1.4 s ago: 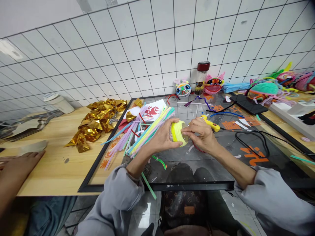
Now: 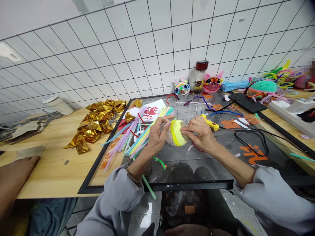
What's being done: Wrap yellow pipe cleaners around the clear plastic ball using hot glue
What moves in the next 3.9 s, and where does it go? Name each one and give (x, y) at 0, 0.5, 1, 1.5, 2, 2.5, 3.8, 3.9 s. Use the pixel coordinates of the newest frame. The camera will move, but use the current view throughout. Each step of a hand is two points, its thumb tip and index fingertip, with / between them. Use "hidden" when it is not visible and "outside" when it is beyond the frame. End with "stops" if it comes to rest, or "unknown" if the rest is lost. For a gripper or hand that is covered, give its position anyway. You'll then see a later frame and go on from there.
clear plastic ball wrapped in yellow: (177, 133) (176, 133) (177, 133) (177, 133) (178, 133) (178, 132) (173, 127) (173, 127)
yellow hot glue gun: (209, 122) (209, 122) (209, 122) (209, 122) (209, 122) (209, 122) (200, 121) (200, 121)
left hand: (170, 122)/(169, 125) (163, 122)/(166, 128) (184, 147)/(181, 122) (182, 143)/(182, 127) (181, 142)/(182, 127) (181, 142)/(182, 126) (179, 135)/(169, 119) (178, 134)/(169, 119)
right hand: (181, 131)/(180, 133) (181, 131)/(179, 132) (181, 130)/(180, 131) (182, 130)/(180, 131) (180, 130)/(182, 131) (182, 129)/(183, 132) (196, 126)/(205, 123) (197, 126)/(204, 124)

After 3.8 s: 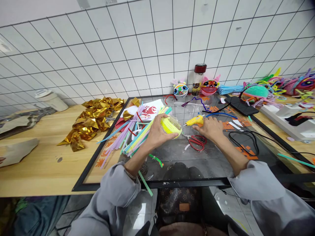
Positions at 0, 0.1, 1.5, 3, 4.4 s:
yellow hot glue gun: (197, 121) (197, 121) (195, 112) stops
left hand: (176, 134)/(168, 118) (176, 134)/(167, 118) (179, 136)/(171, 120) stops
right hand: (193, 126)/(201, 124) (194, 126)/(201, 125) (194, 118)/(200, 116) stops

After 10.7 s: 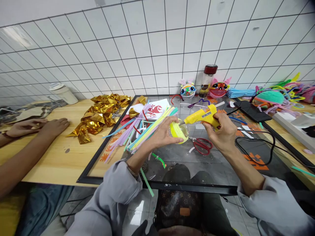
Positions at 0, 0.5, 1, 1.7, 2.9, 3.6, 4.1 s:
yellow hot glue gun: (203, 115) (209, 115) (210, 122) stops
long yellow pipe cleaner: hidden hidden hidden hidden (279, 59) (248, 178) (231, 184)
left hand: (183, 141)/(179, 124) (183, 141)/(179, 124) (183, 141)/(180, 124) (185, 142)/(181, 125) (180, 134)/(174, 121) (183, 139)/(179, 124) (185, 141)/(180, 126)
right hand: (203, 122)/(210, 120) (206, 120)/(210, 120) (209, 125)/(214, 124) (173, 106)/(170, 107) (241, 100)/(244, 102) (190, 130)/(186, 131) (191, 132)/(186, 136)

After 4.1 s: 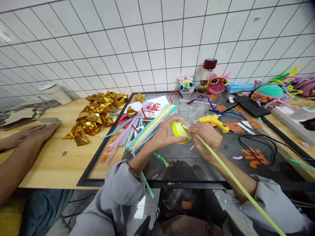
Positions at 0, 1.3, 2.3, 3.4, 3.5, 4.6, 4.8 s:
long yellow pipe cleaner: (235, 181) (243, 183) (231, 185) (215, 187) (208, 186) stops
right hand: (192, 130)/(188, 134) (193, 130)/(187, 131) (189, 131)/(183, 133) (187, 136)/(182, 136) (188, 135)/(183, 136) stops

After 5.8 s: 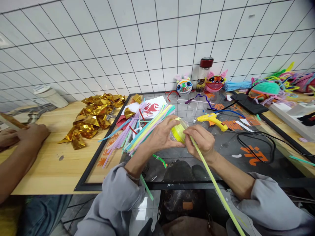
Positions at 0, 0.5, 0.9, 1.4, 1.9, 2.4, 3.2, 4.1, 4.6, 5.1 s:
clear plastic ball wrapped in yellow: (179, 132) (178, 132) (176, 130) (178, 130) (179, 130) (179, 129) (174, 125) (184, 140) stops
long yellow pipe cleaner: (218, 188) (222, 185) (213, 185) (210, 178) (201, 172) (198, 170) (173, 180) (92, 128) (148, 181) (152, 184)
left hand: (186, 147)/(182, 125) (181, 142)/(182, 124) (178, 141)/(177, 121) (178, 141)/(177, 123) (183, 150)/(179, 122) (181, 142)/(179, 123) (173, 128)/(165, 115) (179, 148)/(179, 128) (178, 152)/(179, 129) (181, 153)/(181, 131)
right hand: (188, 135)/(182, 134) (186, 134)/(181, 132) (183, 136)/(179, 129) (194, 132)/(187, 122) (190, 131)/(185, 124) (189, 132)/(185, 124) (193, 123)/(191, 117) (193, 122)/(189, 120) (189, 124)/(187, 129) (191, 124)/(187, 124)

